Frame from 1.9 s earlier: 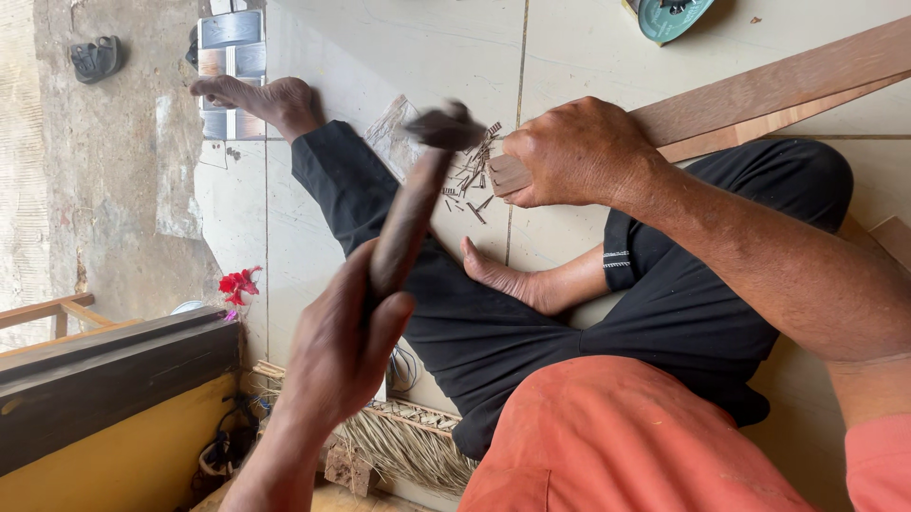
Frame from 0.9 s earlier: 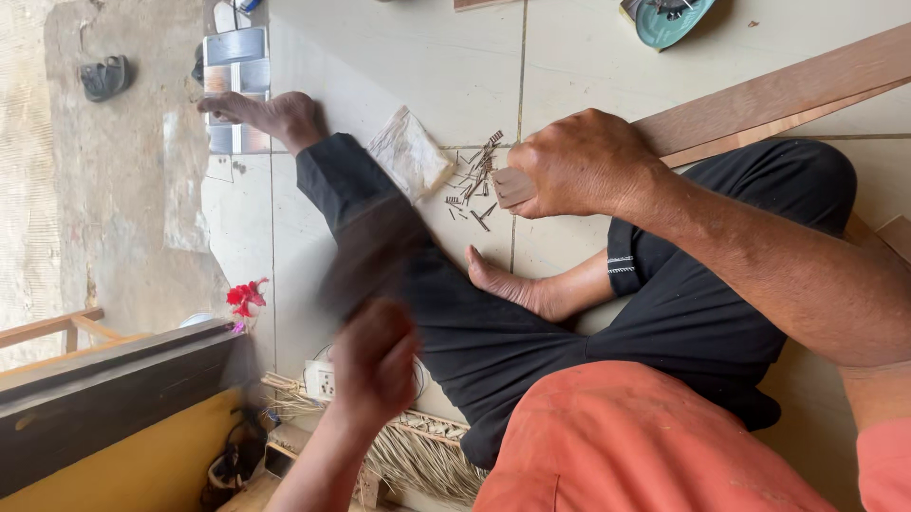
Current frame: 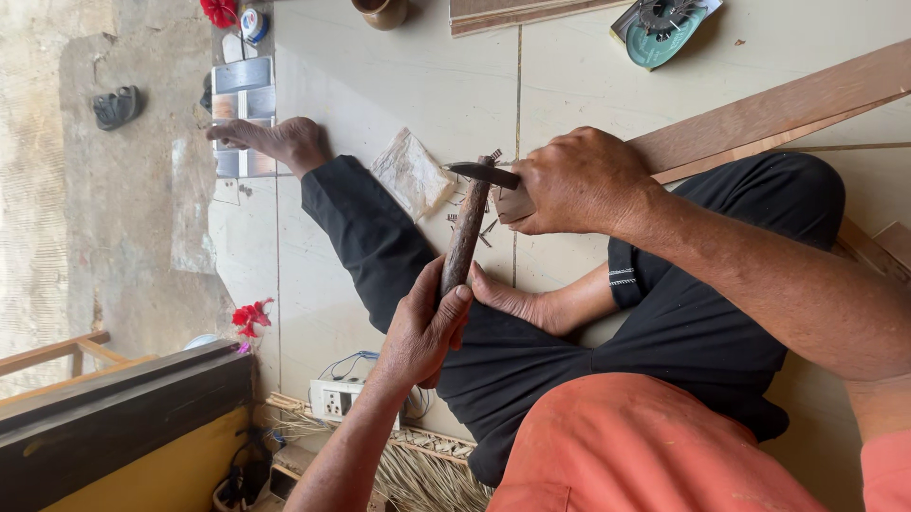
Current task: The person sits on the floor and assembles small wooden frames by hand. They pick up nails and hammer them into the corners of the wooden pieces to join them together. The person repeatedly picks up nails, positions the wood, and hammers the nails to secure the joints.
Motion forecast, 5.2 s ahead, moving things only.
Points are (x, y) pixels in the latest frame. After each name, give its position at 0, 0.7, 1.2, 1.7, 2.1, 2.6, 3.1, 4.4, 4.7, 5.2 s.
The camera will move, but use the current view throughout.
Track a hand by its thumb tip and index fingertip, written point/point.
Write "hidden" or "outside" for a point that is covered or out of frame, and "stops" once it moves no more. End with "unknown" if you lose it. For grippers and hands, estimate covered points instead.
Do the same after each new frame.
small hammer with wooden handle: (465, 239) (478, 245) (457, 244) (427, 258) (392, 244) (245, 301) (295, 280) (446, 237) (435, 233) (417, 238)
wooden frame: (740, 125) (708, 136) (713, 132) (732, 128) (728, 130) (732, 125) (733, 124) (742, 123) (736, 122) (735, 123)
left hand: (470, 286)/(462, 256) (476, 302)/(458, 261) (454, 303)/(433, 255) (425, 337)/(391, 263) (393, 332)/(359, 271) (392, 319)/(362, 253) (407, 308)/(399, 303) (415, 301)/(402, 267) (435, 298)/(413, 249) (430, 298)/(401, 249)
right hand: (511, 235)/(529, 173) (527, 233)/(475, 168) (521, 224)/(496, 148) (519, 230)/(529, 175) (517, 231)/(534, 182) stops

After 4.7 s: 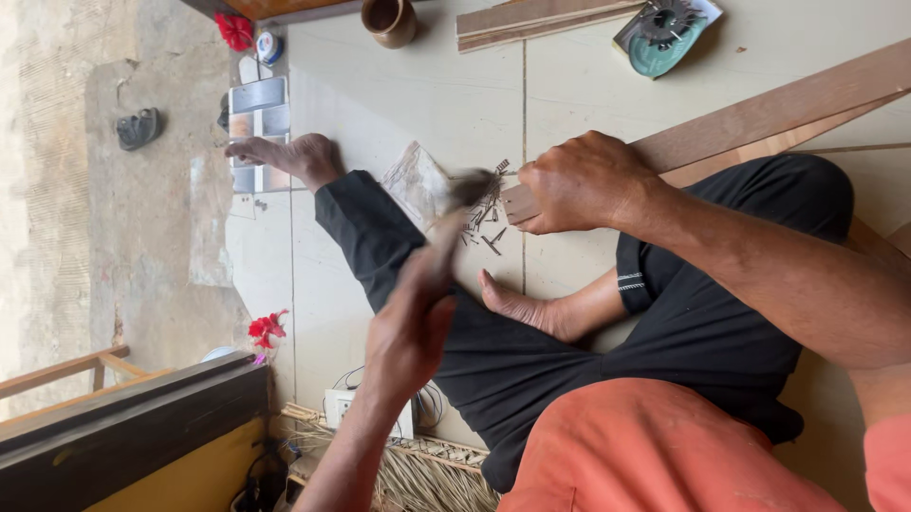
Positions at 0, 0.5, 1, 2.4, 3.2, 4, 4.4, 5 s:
small hammer with wooden handle: (447, 239) (430, 244) (474, 254) (438, 291) (422, 265) (401, 255) (413, 259) (450, 252)
left hand: (447, 303)/(426, 255) (443, 302)/(414, 255) (487, 315)/(465, 270) (454, 381)/(429, 319) (428, 356)/(402, 294) (413, 342)/(378, 274) (425, 330)/(392, 265) (445, 333)/(421, 273)
right hand: (528, 226)/(549, 196) (533, 233)/(548, 189) (529, 226)/(539, 182) stops

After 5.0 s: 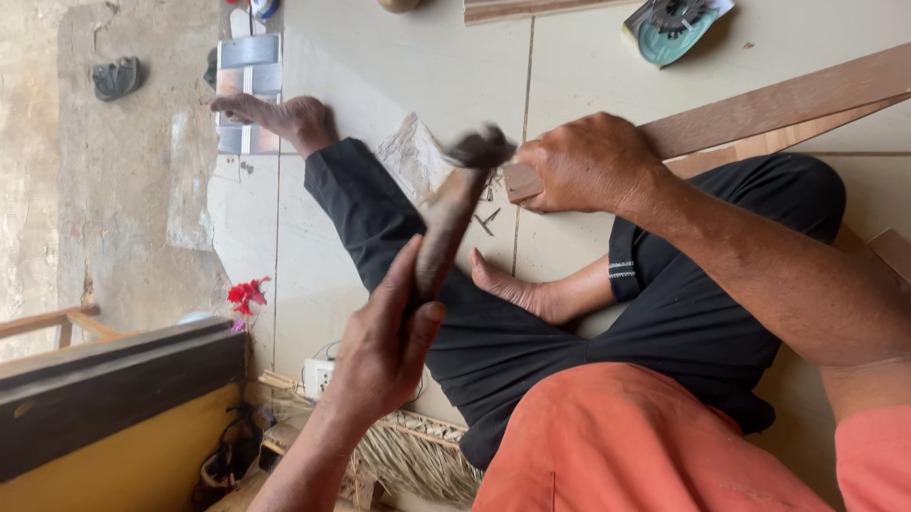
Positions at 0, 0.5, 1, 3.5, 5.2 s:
small hammer with wooden handle: (447, 225) (417, 235) (510, 260) (562, 268) hidden
wooden frame: (747, 119) (749, 117) (755, 106) (709, 108) hidden
left hand: (437, 306)/(416, 244) (418, 312)/(389, 252) (520, 282)/(512, 259) (564, 307)/(554, 289) (362, 360)/(344, 352)
right hand: (523, 207)/(537, 165) (527, 211)/(547, 167) (562, 190)/(572, 143) (587, 196)/(557, 115) (435, 257)/(417, 259)

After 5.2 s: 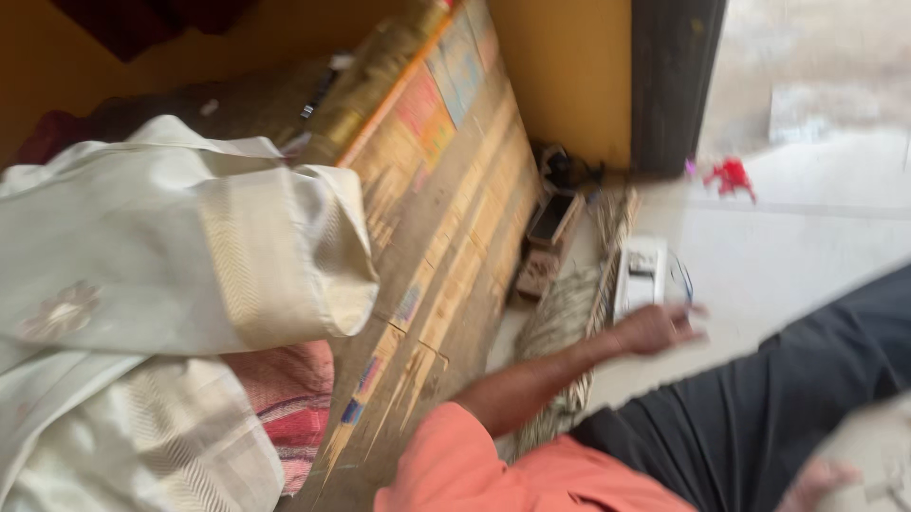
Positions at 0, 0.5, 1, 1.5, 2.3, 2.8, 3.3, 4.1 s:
straw hand broom: (572, 320) (572, 320) (569, 302) hidden hidden hidden hidden hidden
left hand: (706, 337)/(707, 314) (662, 407)/(657, 393) (559, 374)/(564, 371) (669, 364)/(678, 356) outside unknown
right hand: (896, 479)/(859, 433) (865, 463)/(806, 418) (834, 448)/(811, 442) outside outside outside outside outside

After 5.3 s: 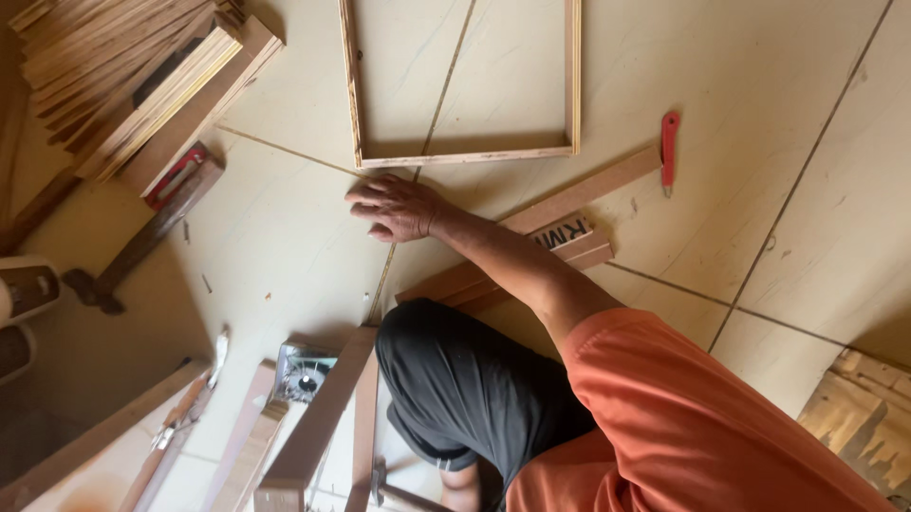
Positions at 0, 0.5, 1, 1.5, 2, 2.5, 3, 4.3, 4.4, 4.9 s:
right hand: (365, 238)/(345, 211) (341, 248)/(314, 221) (368, 308)/(356, 286) outside outside outside outside outside outside outside

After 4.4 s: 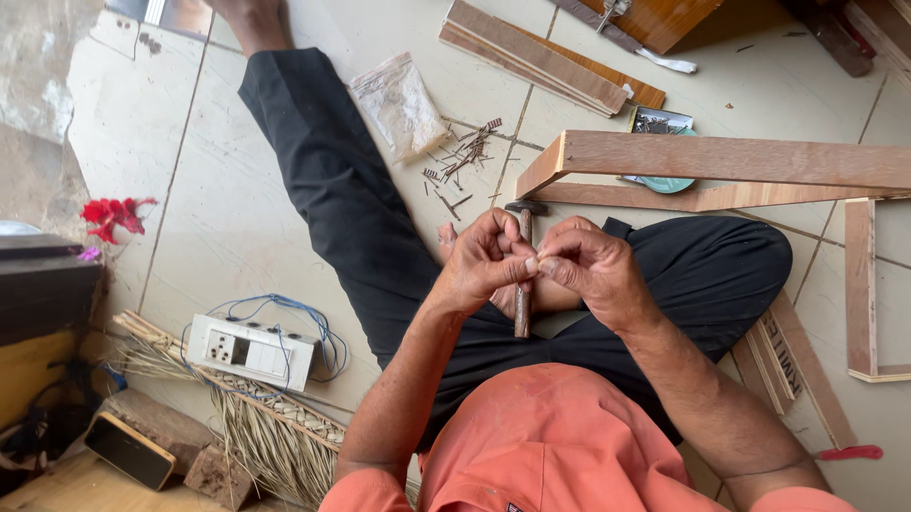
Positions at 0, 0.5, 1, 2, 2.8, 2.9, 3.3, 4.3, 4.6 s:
small hammer with wooden handle: (524, 282) (524, 282) (525, 260) (524, 262) (380, 265) (419, 232) (492, 216) (502, 200) (490, 185)
wooden frame: (733, 166) (733, 166) (733, 166) (764, 169) (760, 168) (770, 168) stops
small metal nail: (537, 262) (580, 142) (566, 156) stops
left hand: (528, 260)/(515, 237) (514, 293)/(506, 267) (533, 313)/(519, 269) (530, 321)/(512, 268) (447, 335)/(427, 279) (449, 330)/(434, 273) (479, 309)/(468, 253) (468, 301)/(449, 214) (467, 292)/(449, 213)
right hand: (543, 267)/(541, 259) (586, 142)/(596, 133) (571, 155)/(579, 144) (570, 153)/(579, 143) (557, 159)/(570, 137) (555, 160)/(569, 118) (552, 158)/(566, 113) (551, 164)/(569, 117) (571, 163)/(585, 93)

